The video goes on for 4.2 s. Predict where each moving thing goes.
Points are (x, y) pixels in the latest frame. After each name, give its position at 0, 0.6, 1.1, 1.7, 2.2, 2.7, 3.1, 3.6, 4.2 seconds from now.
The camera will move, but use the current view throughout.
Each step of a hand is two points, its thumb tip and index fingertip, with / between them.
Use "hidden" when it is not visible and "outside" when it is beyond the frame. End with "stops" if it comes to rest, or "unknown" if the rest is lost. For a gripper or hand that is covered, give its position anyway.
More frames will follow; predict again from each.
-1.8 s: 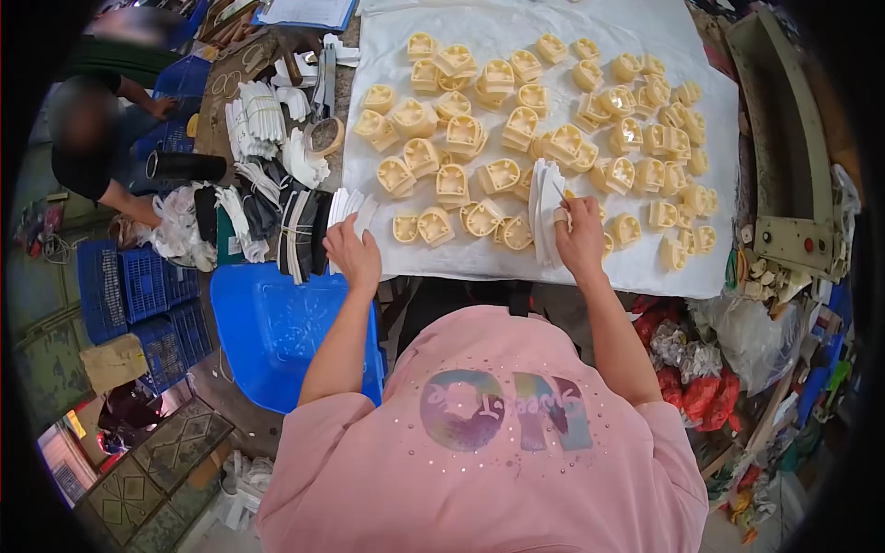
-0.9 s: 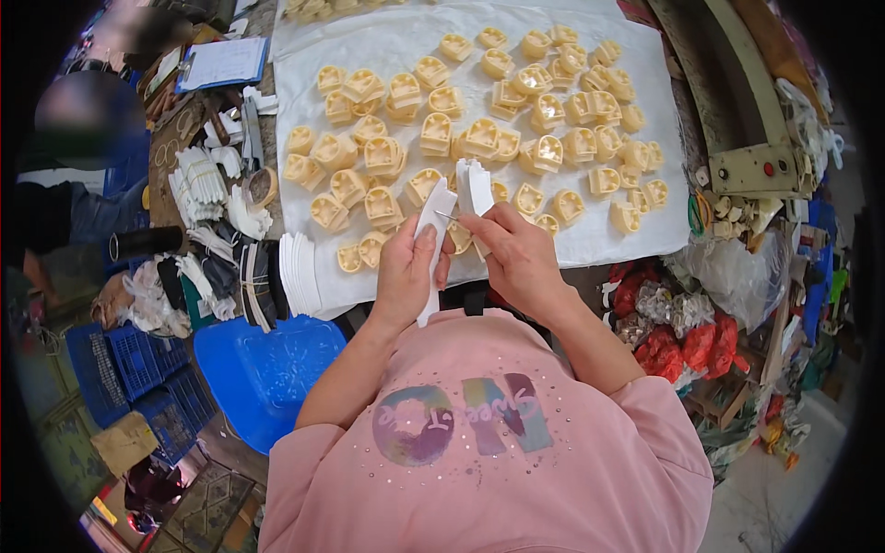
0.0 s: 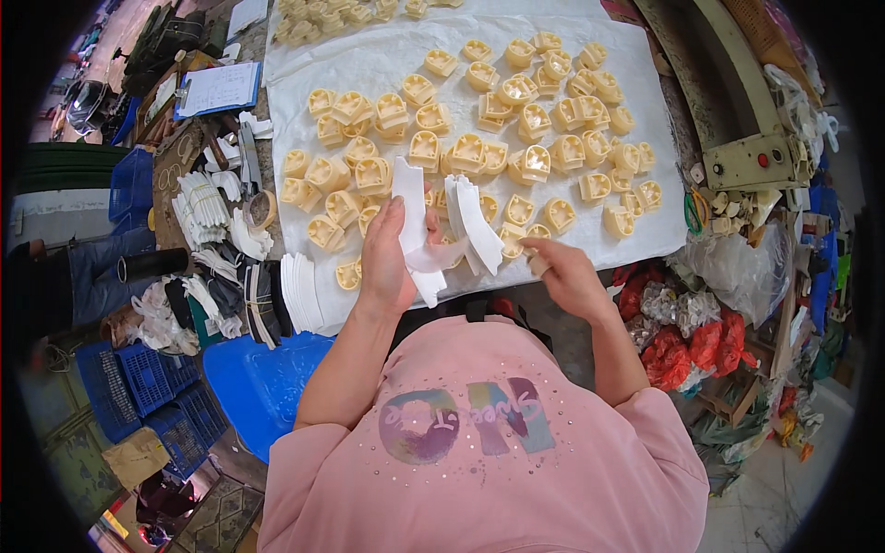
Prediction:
small pointed metal tool: hidden hidden hidden hidden (481, 224) hidden hidden hidden (550, 213)
curved white strip: (413, 232) (446, 206) (526, 235) (465, 236) (471, 257) (474, 265) (459, 228) (478, 218) (507, 248)
translucent backing film: (445, 254) (578, 303) hidden hidden hidden hidden hidden hidden hidden
translucent backing film: hidden hidden hidden hidden hidden hidden (491, 272) (569, 348) hidden
left hand: (398, 199)/(428, 187) (431, 184)/(448, 172) (516, 261)/(549, 256) (458, 223)/(474, 202) (471, 238)/(484, 233) (463, 223)/(489, 217) (444, 200)/(473, 186) (473, 198)/(491, 177) (507, 243)/(514, 215)
right hand: (545, 266)/(525, 237) (590, 329)/(593, 305) (613, 285)/(620, 275) (496, 292)/(491, 260) (511, 258)/(493, 229) (522, 282)/(495, 257) (564, 279)/(560, 250) (584, 353)/(584, 329) (515, 241)/(526, 219)

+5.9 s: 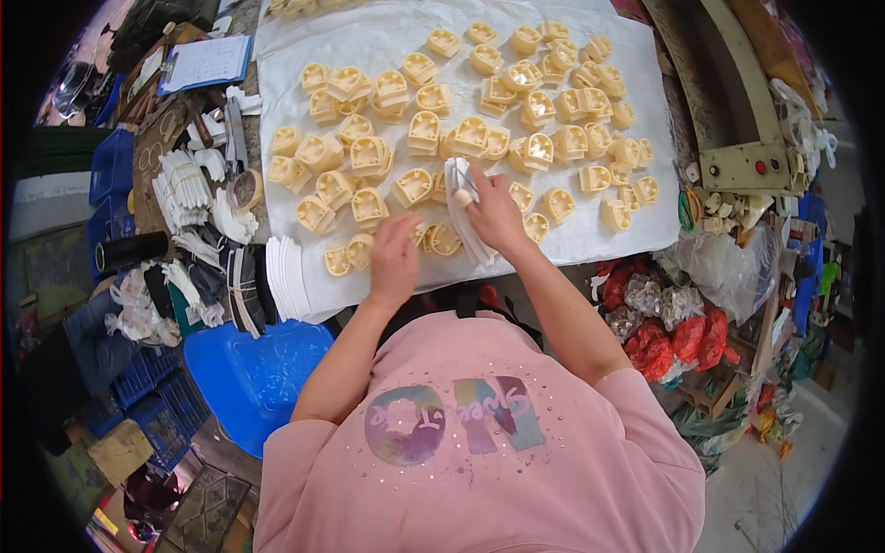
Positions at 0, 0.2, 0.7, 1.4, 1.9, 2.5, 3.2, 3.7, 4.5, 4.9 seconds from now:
small pointed metal tool: (465, 177) (474, 180) (492, 186) (409, 234) (426, 227) hidden hidden hidden hidden hidden
curved white strip: hidden hidden (301, 261) (372, 251) (437, 269) (423, 237) (512, 234) (480, 200) (537, 257) (491, 231)
translucent backing film: hidden hidden hidden hidden hidden (443, 252) (521, 213) (558, 281) hidden hidden
left hand: (406, 242)/(418, 220) (306, 271)/(301, 250) (310, 277)/(288, 257) (365, 235)/(370, 231) (441, 241)/(455, 234) (422, 210)/(442, 197) (504, 225)/(508, 212) (483, 199)/(495, 185) (533, 270)/(549, 256) (462, 204)/(482, 181)
right hand: (470, 202)/(472, 165) (480, 206)/(477, 175) (485, 205)/(497, 169) (459, 256)/(424, 234) (470, 252)/(442, 231) (533, 252)/(524, 219) (525, 264)/(531, 230) (571, 290)/(575, 280) (604, 271)/(601, 260) (522, 268)/(525, 243)

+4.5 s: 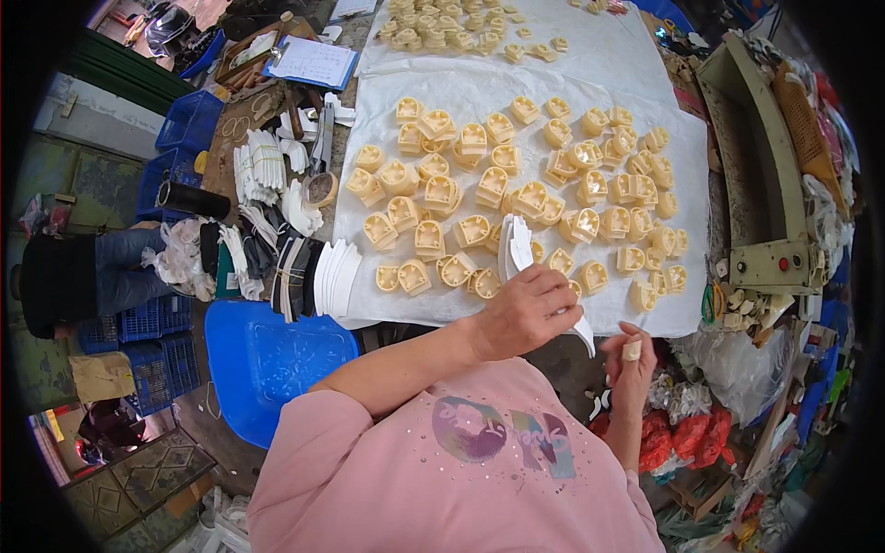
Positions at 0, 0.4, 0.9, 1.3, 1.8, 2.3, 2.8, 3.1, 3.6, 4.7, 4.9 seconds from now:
small pointed metal tool: hidden hidden (538, 264) hidden hidden hidden hidden hidden (552, 270) (564, 269) (563, 266)
curved white strip: (567, 307) (534, 277) (528, 267) (523, 297) (511, 259) (486, 245) (514, 273) (525, 285) stops
translucent backing film: hidden hidden hidden hidden (545, 288) (577, 351) hidden hidden hidden hidden hidden
left hand: (561, 318)/(577, 308) (516, 247)/(536, 234) (525, 272)/(537, 256) (532, 272)/(555, 279) (520, 248)/(533, 241) (485, 225)/(499, 207) (517, 255)/(531, 238) (531, 268)/(542, 248) stops
right hand: (621, 338)/(620, 329) (552, 316)/(559, 296) (564, 298)/(547, 263) (556, 304)/(547, 279) (577, 298)/(587, 264) (584, 371)/(589, 359) (616, 319)/(620, 309) (525, 303)/(539, 277) (520, 300)/(524, 280) (534, 286)/(532, 278) (535, 284)/(531, 276)

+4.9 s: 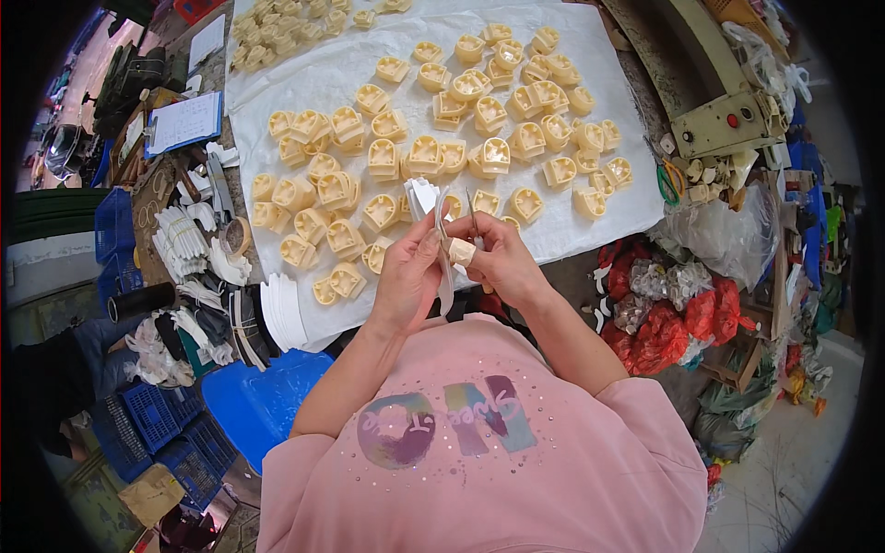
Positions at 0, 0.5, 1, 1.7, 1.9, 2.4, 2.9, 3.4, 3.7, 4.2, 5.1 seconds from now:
small pointed metal tool: (472, 216) (453, 222) hidden hidden hidden hidden hidden (489, 216) (462, 222) (399, 240) hidden
curved white strip: (444, 252) (440, 254) (407, 229) (436, 236) (434, 231) (435, 231) hidden hidden hidden hidden hidden
curved white strip: hidden hidden hidden hidden hidden hidden hidden (293, 292) (324, 283) (413, 275) (415, 245)
white strip with gold face: hidden hidden (485, 238) (442, 232) (434, 233) (434, 234) (436, 228) (436, 228) hidden hidden hidden
left hand: (434, 231)/(448, 205) (432, 233)/(445, 207) (405, 227)/(413, 204) (428, 256)/(439, 237) (417, 259)/(426, 241) (427, 261)/(420, 231) (345, 280)/(336, 260) (309, 310)/(296, 304) (327, 277)/(323, 266) (412, 258)/(428, 253) (401, 222)/(418, 210)
right hand: (447, 247)/(443, 239) (448, 253)/(446, 243) (510, 222)/(504, 221) (451, 226)/(455, 211) (445, 239)/(436, 224) (455, 235)/(441, 212) (460, 238)/(459, 208) (487, 228)/(484, 201) (455, 267)/(414, 247) (442, 262)/(414, 242) (480, 272)/(477, 254)

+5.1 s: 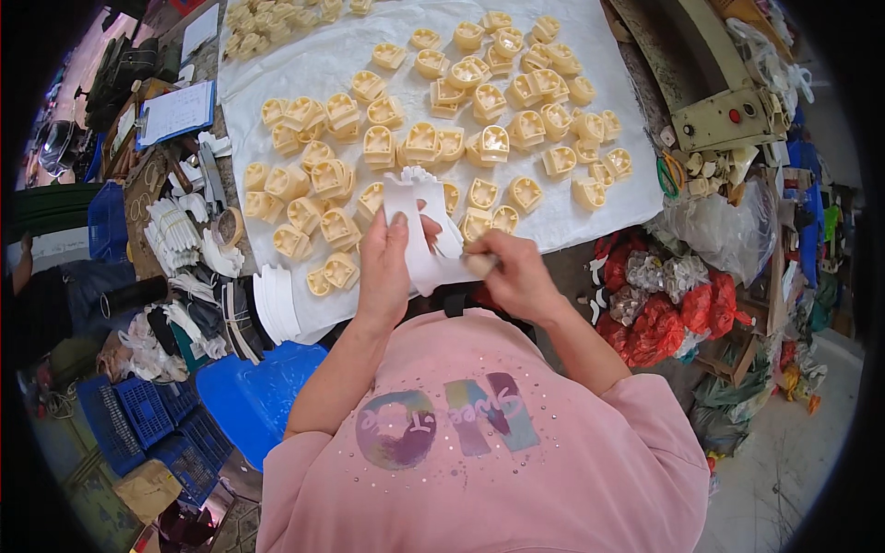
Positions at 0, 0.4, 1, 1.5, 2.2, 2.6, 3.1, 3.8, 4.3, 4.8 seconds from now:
small pointed metal tool: hidden hidden hidden (431, 221) (497, 240) (505, 221) hidden hidden hidden (505, 201)
curved white strip: (412, 235) (437, 229) (437, 247) (431, 263) (411, 239) (456, 228) (440, 232) (448, 242) (478, 238) (473, 241)
translucent backing film: hidden hidden hidden hidden (462, 252) (480, 245) hidden hidden hidden hidden
left hand: (398, 210)/(415, 199) (434, 236)/(440, 223) (412, 216)/(432, 201) (419, 231)/(436, 230) (411, 215)/(422, 192) (459, 232)/(466, 204) (432, 209)/(442, 182) (444, 220)/(457, 202) (478, 244)/(485, 227) (468, 248)/(477, 235)
right hand: (479, 263)/(475, 244) (590, 278)/(593, 266) (471, 280)/(468, 257) (466, 247)/(442, 225) (510, 260)/(496, 233) (493, 247)/(499, 236) (605, 311)/(617, 297) (583, 279)/(594, 266) (487, 236)/(501, 211) (486, 240)/(479, 215)

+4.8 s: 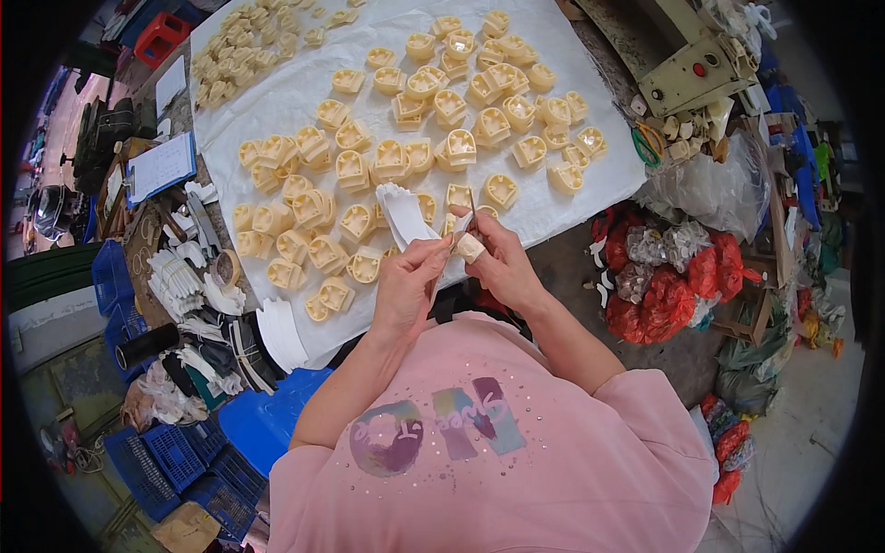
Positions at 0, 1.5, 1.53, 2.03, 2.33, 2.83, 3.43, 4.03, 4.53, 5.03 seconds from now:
small pointed metal tool: (472, 202) (458, 206) (456, 206) (511, 185) (508, 189) (403, 181) hidden hidden (371, 243) (425, 249)
curved white strip: (448, 246) (441, 249) (440, 249) (376, 227) (416, 237) (409, 235) hidden hidden hidden hidden
curved white strip: hidden hidden hidden hidden hidden hidden (291, 313) (309, 290) (386, 265) (357, 272)
white strip with gold face: hidden hidden hidden (476, 238) (491, 237) (413, 234) (411, 224) (411, 224) hidden hidden
left hand: (443, 253)/(451, 239) (439, 252)/(438, 229) (438, 254)/(436, 230) (380, 235)/(379, 212) (419, 264)/(435, 252) (390, 259)/(400, 237) (301, 327)/(279, 319) (305, 288)/(301, 276) (387, 259)/(401, 252) (327, 245)/(354, 230)
right hand: (459, 243)/(450, 220) (455, 245)/(444, 207) (454, 246)/(443, 208) (493, 212)/(492, 181) (493, 212)/(493, 189) (409, 205)/(409, 190) (433, 200)/(434, 170) (425, 268)/(382, 257) (411, 259)/(389, 249) (468, 264)/(433, 251)

